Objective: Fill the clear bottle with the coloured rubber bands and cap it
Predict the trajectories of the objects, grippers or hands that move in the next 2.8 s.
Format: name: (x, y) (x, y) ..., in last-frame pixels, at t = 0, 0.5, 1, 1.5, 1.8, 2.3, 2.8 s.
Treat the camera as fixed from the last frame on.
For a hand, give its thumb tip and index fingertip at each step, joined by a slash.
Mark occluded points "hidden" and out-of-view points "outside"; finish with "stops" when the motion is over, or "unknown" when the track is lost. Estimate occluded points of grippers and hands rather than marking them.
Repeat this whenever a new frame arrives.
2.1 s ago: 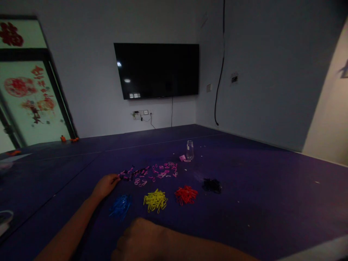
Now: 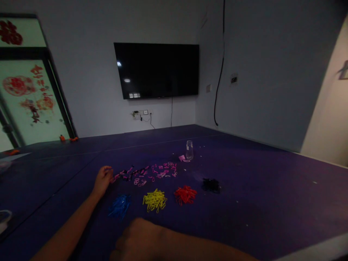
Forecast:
bunch of black rubber bands: (107, 172) (112, 173) (119, 175) (119, 175) (120, 175) (123, 178) (124, 177)
left hand: (114, 169)/(112, 170) (114, 172)/(119, 170) (119, 177)/(124, 176) (119, 177)/(120, 181) (120, 177)/(121, 180) (126, 178)/(126, 183) (126, 178)/(126, 182)

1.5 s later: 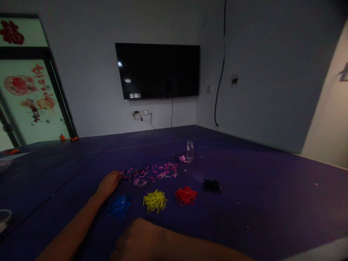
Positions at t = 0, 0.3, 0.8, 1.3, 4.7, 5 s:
bunch of black rubber bands: (119, 175) (121, 175) (123, 178) (124, 177) (207, 182) hidden
left hand: (120, 177)/(121, 181) (121, 177)/(122, 180) (127, 178)/(126, 183) (126, 178)/(126, 182) (203, 172)/(204, 176) (148, 157)/(147, 156)

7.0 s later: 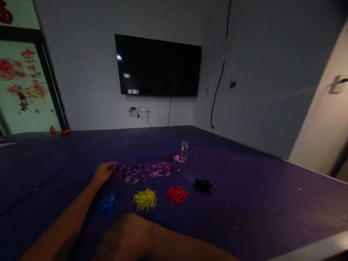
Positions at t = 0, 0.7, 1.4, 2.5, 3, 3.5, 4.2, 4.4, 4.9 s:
small bunch of black rubber bands: (116, 168) (110, 166) (104, 164) (118, 169) (117, 170) (117, 171) (121, 171) stops

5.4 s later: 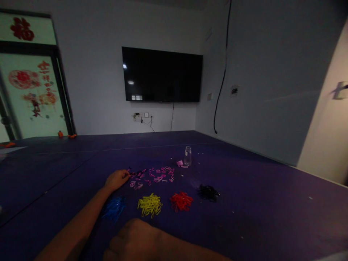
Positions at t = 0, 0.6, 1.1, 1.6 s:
small bunch of black rubber bands: (126, 175) (122, 172) (113, 170) (112, 173)
left hand: (129, 176)/(129, 178) (126, 171)/(126, 173) (115, 167)/(113, 166) (116, 172)/(116, 164)

